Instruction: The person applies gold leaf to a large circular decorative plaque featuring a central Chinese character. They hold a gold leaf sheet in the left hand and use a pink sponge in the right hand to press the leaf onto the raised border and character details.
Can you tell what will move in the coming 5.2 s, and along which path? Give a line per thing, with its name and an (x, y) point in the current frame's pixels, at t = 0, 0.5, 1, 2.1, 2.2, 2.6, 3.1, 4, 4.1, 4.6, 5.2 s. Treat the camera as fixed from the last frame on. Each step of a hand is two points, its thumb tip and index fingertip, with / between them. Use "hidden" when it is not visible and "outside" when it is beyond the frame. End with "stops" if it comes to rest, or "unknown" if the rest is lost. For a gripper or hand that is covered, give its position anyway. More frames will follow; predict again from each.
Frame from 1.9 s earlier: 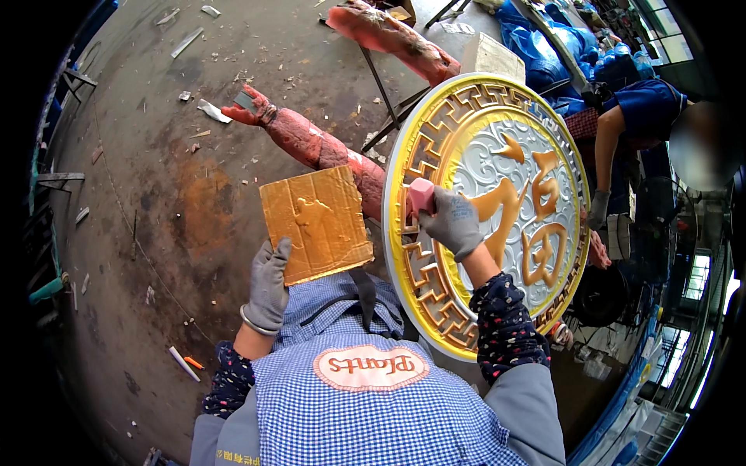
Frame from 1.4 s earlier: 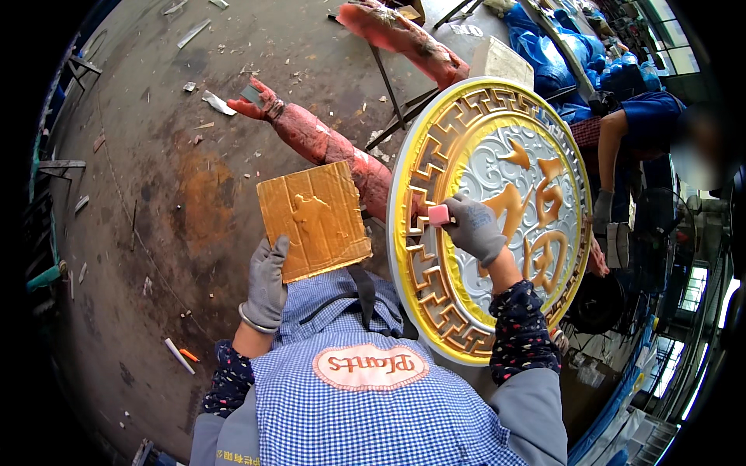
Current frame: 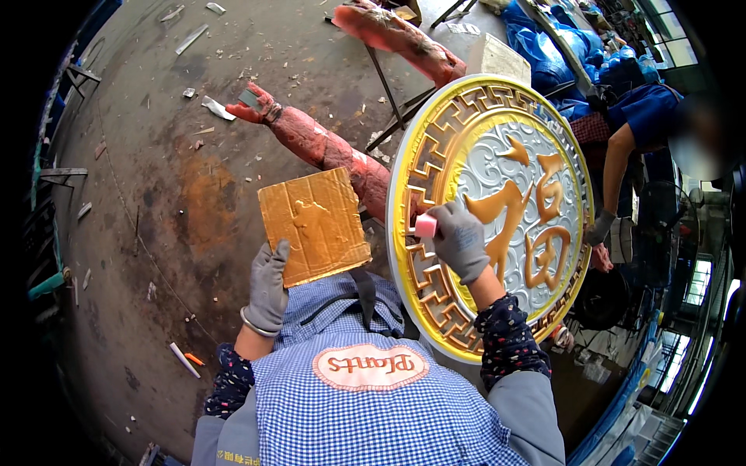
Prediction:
gold-coated cardboard square: (314, 226) (313, 225) (311, 224) (312, 227) (310, 228) (313, 229) (314, 233) (341, 221) (337, 219) (332, 207) (351, 176)
pink sponge: (425, 226) (411, 220) (412, 219) (417, 249) (423, 250) (432, 235) (439, 209) (426, 241) (425, 248) (443, 303) (443, 234)
left hand: (280, 241)/(293, 233) (279, 240)/(292, 231) (276, 242)/(289, 233) (278, 246)/(290, 236) (276, 245)/(289, 236) (278, 245)/(292, 236) (279, 248)/(292, 237) (303, 226)/(316, 217) (299, 224)/(312, 214) (291, 211)/(306, 204) (312, 173)/(325, 166)
right hand: (434, 226)/(431, 215) (415, 226)/(416, 216) (415, 231)/(418, 220) (425, 246)/(422, 230) (430, 248)/(426, 231) (436, 237)/(435, 221) (437, 216)/(446, 209) (412, 254)/(419, 218) (416, 264)/(411, 230) (421, 302)/(439, 274) (425, 239)/(450, 213)

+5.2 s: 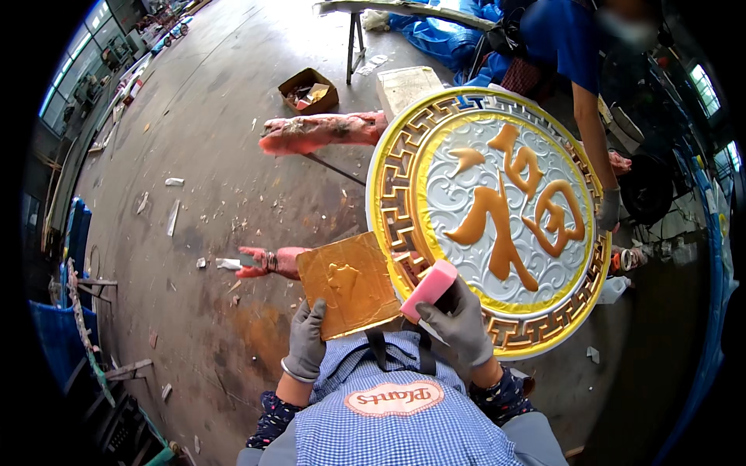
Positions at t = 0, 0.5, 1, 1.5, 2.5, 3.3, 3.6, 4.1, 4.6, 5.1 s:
gold-coated cardboard square: (349, 284) (301, 234) (269, 241) (260, 203) (306, 241) (321, 260) (344, 227) (362, 193) (374, 180) (376, 182)
pink sponge: (429, 291) (323, 249) (295, 261) (247, 240) (231, 293) (290, 284) (317, 248) (342, 221) (357, 189) (367, 179)
left hand: (320, 301)/(327, 288) (272, 236)/(286, 233) (243, 239)/(258, 239) (238, 192)/(252, 197) (289, 211)/(297, 220) (318, 228)/(324, 242) (338, 197)/(346, 213) (350, 169)/(362, 182) (363, 157)/(370, 172) (365, 161)/(373, 175)
right hand: (416, 305)/(427, 270) (301, 252)/(323, 239) (290, 261)/(306, 243) (232, 235)/(254, 236) (233, 285)/(243, 299) (275, 286)/(299, 285) (303, 239)/(319, 263) (324, 212)/(347, 231) (350, 181)/(364, 187) (361, 173)/(374, 180)

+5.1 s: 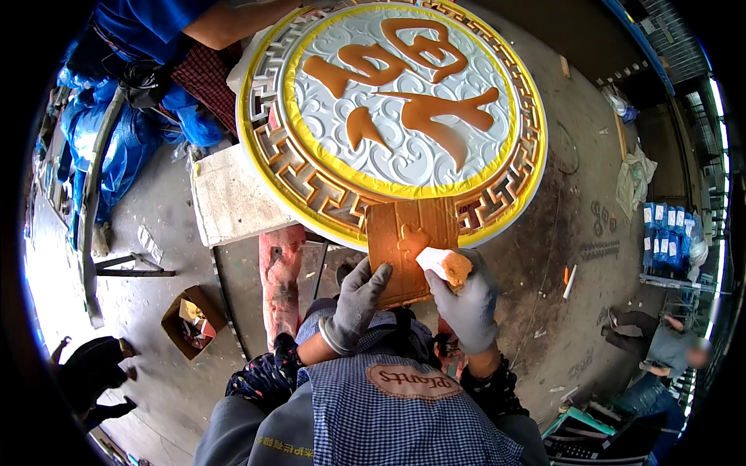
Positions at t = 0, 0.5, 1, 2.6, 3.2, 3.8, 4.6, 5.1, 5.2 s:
gold-coated cardboard square: (411, 250) (412, 251) (395, 246) (326, 216) (324, 217) stops
pink sponge: (443, 264) (437, 265) (424, 281) (527, 139) (518, 153) (495, 182) (521, 146) (519, 155) (527, 141)
left hand: (386, 266)/(393, 254) (384, 267)/(391, 253) (366, 263)/(376, 249) (298, 244)/(307, 237) (300, 248)/(304, 239) (292, 242)/(304, 233) (310, 275)/(291, 238) (311, 275)/(302, 238) (310, 276)/(300, 239)
right hand: (430, 272)/(446, 256) (427, 273)/(441, 258) (415, 289)/(426, 274) (522, 147)/(528, 134) (511, 164)/(518, 149) (485, 191)/(495, 178) (516, 155)/(522, 144) (512, 166)/(517, 150) (519, 153)/(524, 140)

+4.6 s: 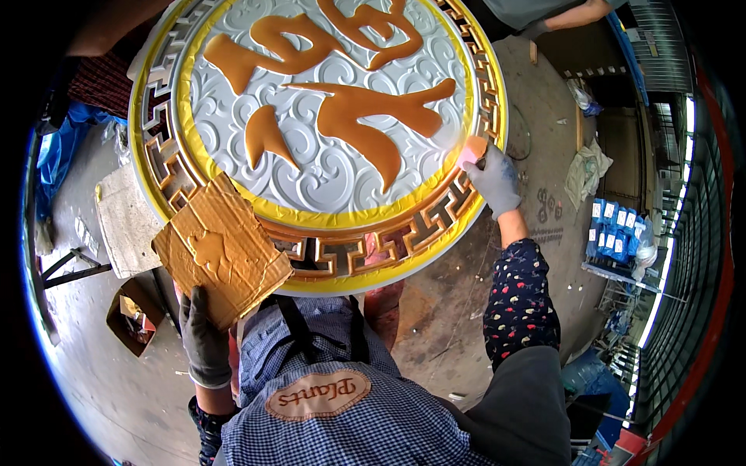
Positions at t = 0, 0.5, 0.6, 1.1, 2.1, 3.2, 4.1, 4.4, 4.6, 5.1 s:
gold-coated cardboard square: (221, 250) (226, 247) (226, 248) (228, 248) (221, 250) (234, 259) (260, 266) (248, 255) (242, 250) (243, 244)
pink sponge: (472, 153) (467, 167) (480, 150) (456, 175) (456, 175) (368, 227) (276, 319) (418, 234) (479, 175) (475, 148)
left hand: (221, 311)/(195, 273) (221, 310)/(205, 277) (222, 311)/(203, 276) (225, 305)/(203, 272) (208, 301)/(199, 274) (211, 294)/(216, 276) (235, 301)/(244, 278) (221, 293)/(228, 273) (216, 289)/(221, 269) (230, 302)/(223, 273)
right hand: (464, 163)/(474, 149) (457, 180)/(466, 160) (467, 164)/(477, 148) (445, 187)/(462, 177) (443, 188)/(459, 177) (352, 244)/(363, 223) (288, 325)/(276, 302) (400, 247)/(411, 232) (467, 184)/(479, 171) (468, 160)/(477, 145)

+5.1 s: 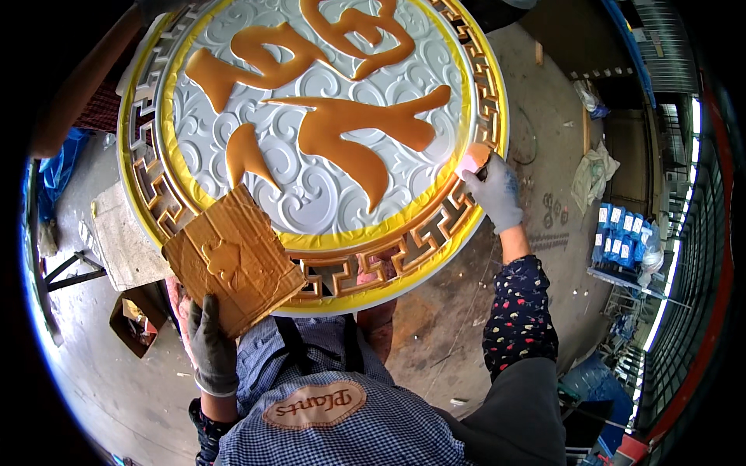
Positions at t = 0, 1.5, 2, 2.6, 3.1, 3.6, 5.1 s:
gold-coated cardboard square: (232, 261) (226, 269) (221, 273) (208, 274) (210, 278) (223, 287) (167, 254)
pink sponge: (473, 161) (425, 207) (361, 240) (373, 229) (304, 246) (230, 308) (396, 240)
left hand: (221, 318)/(212, 290) (217, 320)/(208, 298) (215, 320)/(198, 296) (186, 312)/(189, 288) (191, 313)/(194, 293) (204, 320)/(214, 296) (146, 293)/(155, 274)
right hand: (465, 173)/(475, 157) (416, 221)/(433, 211) (353, 250)/(371, 233) (358, 245)/(378, 243) (284, 266)/(290, 254) (230, 320)/(219, 298) (378, 251)/(397, 233)

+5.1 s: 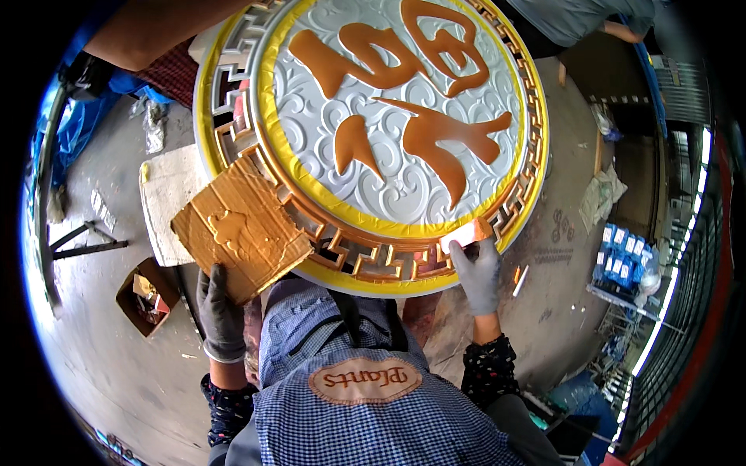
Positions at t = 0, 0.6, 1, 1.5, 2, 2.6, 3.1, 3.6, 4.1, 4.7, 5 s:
gold-coated cardboard square: (240, 230) (201, 211) (202, 213) (205, 213) (203, 212) (203, 211) (201, 211) (200, 213) (191, 212) stops
pink sponge: (465, 235) (478, 231) (463, 233) (422, 235) (406, 221) (439, 237) (364, 230) (462, 250) (408, 257) (420, 256) (366, 244)
left hand: (213, 269)/(221, 249) (199, 268)/(180, 239) (198, 270)/(180, 241) (197, 263)/(184, 239) (182, 252)/(185, 235) (191, 258)/(184, 238) (189, 257)/(182, 238) (195, 266)/(175, 240) (188, 264)/(174, 241) (191, 265)/(169, 238) (192, 266)/(175, 237)
right hand: (451, 244)/(465, 230) (464, 238)/(478, 224) (447, 240)/(464, 226) (404, 247)/(426, 225) (386, 232)/(403, 221) (420, 244)/(440, 231) (350, 238)/(370, 229) (446, 251)/(459, 245) (394, 258)/(409, 247) (404, 255)/(423, 245) (354, 248)/(367, 231)

